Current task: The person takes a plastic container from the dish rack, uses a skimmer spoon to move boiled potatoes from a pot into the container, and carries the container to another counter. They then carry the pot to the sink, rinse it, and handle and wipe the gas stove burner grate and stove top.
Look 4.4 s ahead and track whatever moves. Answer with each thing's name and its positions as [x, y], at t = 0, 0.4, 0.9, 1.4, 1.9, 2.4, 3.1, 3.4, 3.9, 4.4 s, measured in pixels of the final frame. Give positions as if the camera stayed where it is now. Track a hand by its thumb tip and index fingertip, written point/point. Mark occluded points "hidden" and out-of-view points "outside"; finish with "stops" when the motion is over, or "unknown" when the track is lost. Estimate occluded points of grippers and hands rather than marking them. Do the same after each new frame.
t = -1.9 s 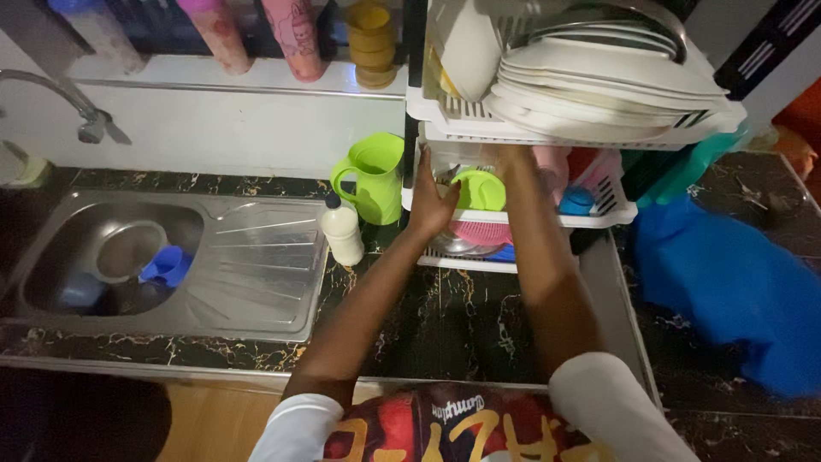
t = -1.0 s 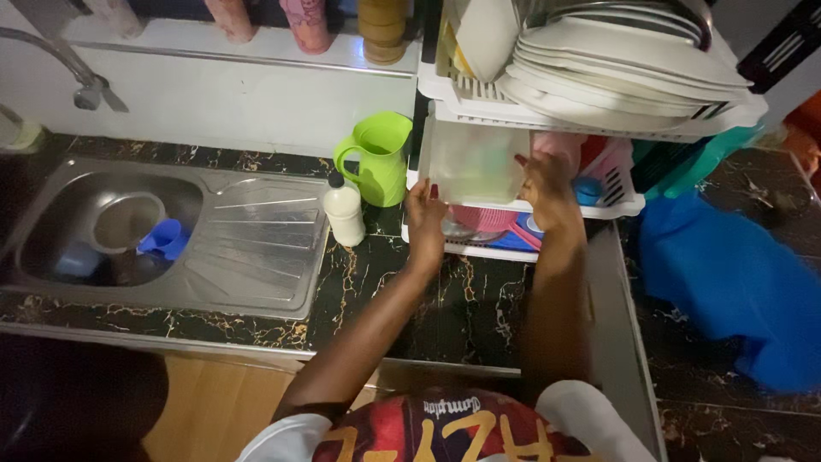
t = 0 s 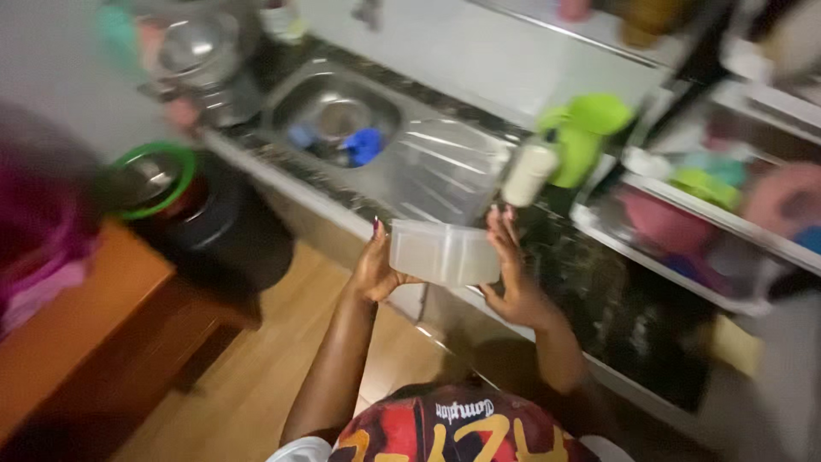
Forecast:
clear square plastic container: [444, 253] [279, 324] [85, 461] outside outside outside outside outside stops
left hand: [389, 226]/[418, 225] [228, 351]/[235, 312] outside outside outside outside outside outside outside outside
right hand: [479, 284]/[491, 226] [317, 325]/[299, 293] [88, 450]/[59, 404] outside outside outside outside outside outside outside

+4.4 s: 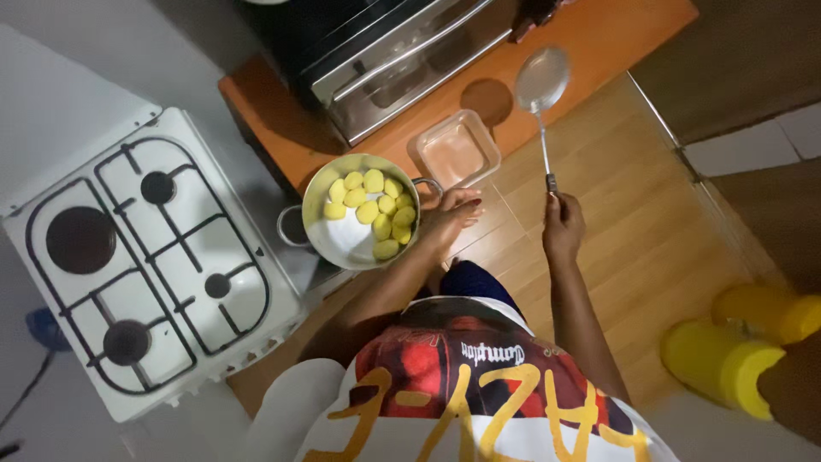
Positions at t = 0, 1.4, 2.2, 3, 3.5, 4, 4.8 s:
metal skimmer spoon with black handle: [544, 133] [367, 231] [355, 222] [374, 240] [387, 231] [414, 227] [495, 187]
two-handled metal pot: [361, 212] [371, 210] [374, 203] [380, 200] [369, 200] [355, 206] [355, 206]
scoop of boiled potatoes: hidden hidden [326, 200] [348, 198] [351, 190] [371, 178] [465, 148]
left hand: [474, 203]/[473, 193] [290, 226]/[280, 221] [291, 213]/[287, 202] [290, 205]/[294, 190] [284, 202]/[284, 191] [316, 188]/[276, 173] [414, 121]/[433, 133]
right hand: [549, 200]/[551, 199] [357, 271]/[361, 262] [333, 278]/[338, 275] [398, 272]/[395, 273] [422, 270]/[416, 268] [466, 271]/[460, 268] [536, 213]/[531, 214]

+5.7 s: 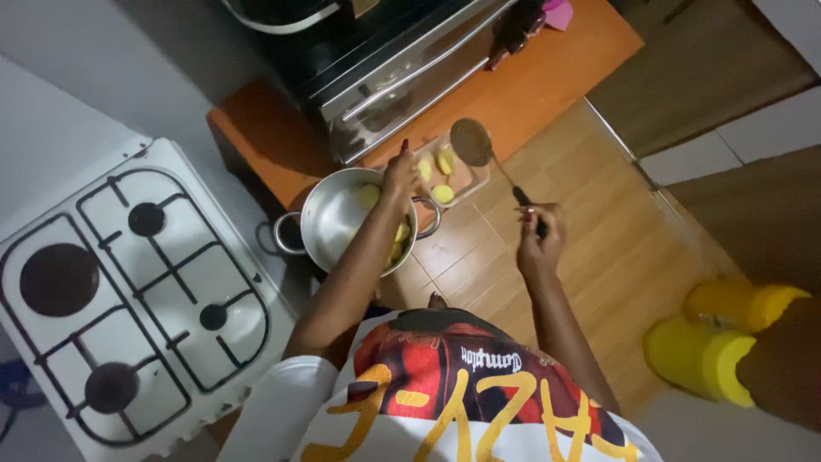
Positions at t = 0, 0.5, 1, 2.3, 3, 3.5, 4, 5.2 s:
metal skimmer spoon with black handle: [500, 171] [399, 216] [366, 223] [382, 241] [416, 222] [503, 190] [497, 181] [397, 217]
scoop of boiled potatoes: hidden hidden hidden [342, 249] [358, 209] [457, 164] [444, 171] [437, 169]
left hand: [402, 149]/[405, 153] [295, 209]/[296, 204] [298, 242]/[269, 249] [317, 234]/[296, 224] [324, 216]/[289, 213] [428, 178]/[415, 167] [409, 156]/[430, 156] [299, 212]/[296, 207]
right hand: [529, 211]/[524, 211] [458, 242]/[451, 235] [412, 233]/[402, 226] [443, 224]/[434, 227] [489, 227]/[480, 224] [564, 212]/[560, 212] [536, 200]/[533, 201] [441, 250]/[433, 244]

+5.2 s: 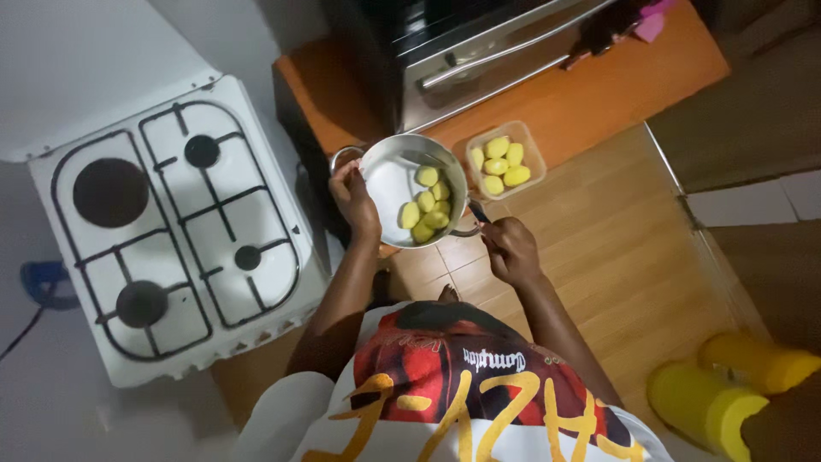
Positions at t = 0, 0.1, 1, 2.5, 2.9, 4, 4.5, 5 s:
metal skimmer spoon with black handle: [457, 193] [448, 186] [440, 182] [446, 203] [424, 200] [432, 213] [472, 213] [565, 191]
scoop of boiled potatoes: hidden hidden hidden [400, 219] [385, 221] [389, 194] [430, 176] [528, 157]
left hand: [355, 170]/[352, 165] [347, 177]/[342, 172] [363, 206]/[341, 182] [370, 180]/[349, 158] [367, 181]/[348, 159] [355, 168]/[348, 154] [375, 156]/[362, 136] [491, 172]/[484, 149]
right hand: [493, 235]/[488, 227] [484, 231]/[477, 222] [473, 208]/[468, 200] [507, 197]/[498, 203] [485, 203]/[479, 206] [497, 232]/[485, 227] [549, 252]/[535, 244] [619, 225]/[613, 224]

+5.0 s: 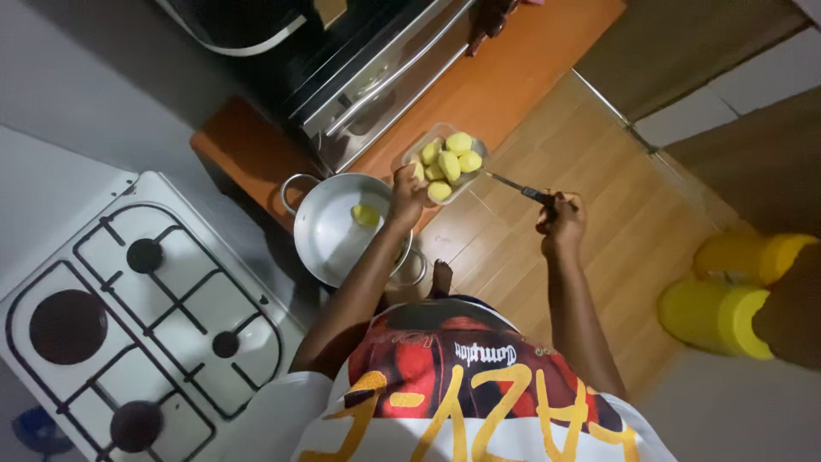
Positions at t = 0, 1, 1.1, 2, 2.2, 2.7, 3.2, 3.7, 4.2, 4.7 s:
metal skimmer spoon with black handle: [502, 180] [496, 146] [489, 158] [368, 205] [376, 210] [382, 231] [385, 242] [382, 236] [462, 189] [510, 172]
scoop of boiled potatoes: [458, 157] [431, 158] hidden hidden hidden hidden hidden hidden hidden hidden
scoop of boiled potatoes: hidden hidden hidden [359, 254] [359, 254] [357, 270] [347, 274] [332, 248] [396, 179] [450, 152]
left hand: [427, 184]/[414, 164] [410, 178]/[406, 167] [386, 180]/[386, 173] [308, 258]/[280, 245] [313, 261]/[287, 246] [301, 259]/[282, 243] [295, 256]/[277, 239] [275, 252]/[268, 236] [343, 214]/[340, 197] [412, 172]/[411, 168]
right hand: [562, 196]/[556, 197] [550, 182]/[543, 179] [561, 186]/[553, 184] [412, 208]/[403, 205] [422, 195]/[415, 194] [428, 198]/[423, 204] [432, 204]/[427, 211] [449, 206]/[442, 212] [550, 189]/[537, 191] [573, 182]/[561, 184]

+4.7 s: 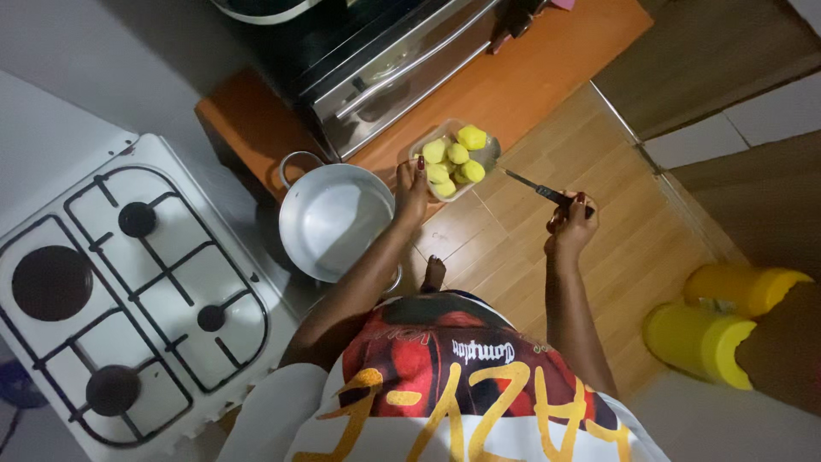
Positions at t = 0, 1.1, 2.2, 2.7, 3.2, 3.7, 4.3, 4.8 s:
metal skimmer spoon with black handle: [520, 178] [506, 153] [359, 216] [368, 231] [380, 212] [492, 163] [498, 162] [506, 149]
scoop of boiled potatoes: [462, 151] [444, 159] hidden hidden hidden hidden hidden hidden
single boiled potato: [318, 256] [318, 256] [318, 256] [321, 270] [317, 240] [425, 157] [447, 164] [447, 164]
left hand: [421, 166]/[420, 163] [386, 174]/[388, 166] [291, 250]/[275, 240] [293, 246]/[289, 236] [278, 239]/[270, 227] [386, 198]/[380, 181] [438, 181]/[424, 165] [436, 187]/[432, 178]
right hand: [582, 196]/[570, 197] [573, 202]/[560, 195] [400, 212]/[389, 205] [409, 192]/[405, 199] [453, 183]/[446, 188] [582, 169]/[570, 173] [549, 188]/[544, 185] [574, 187]/[563, 182]

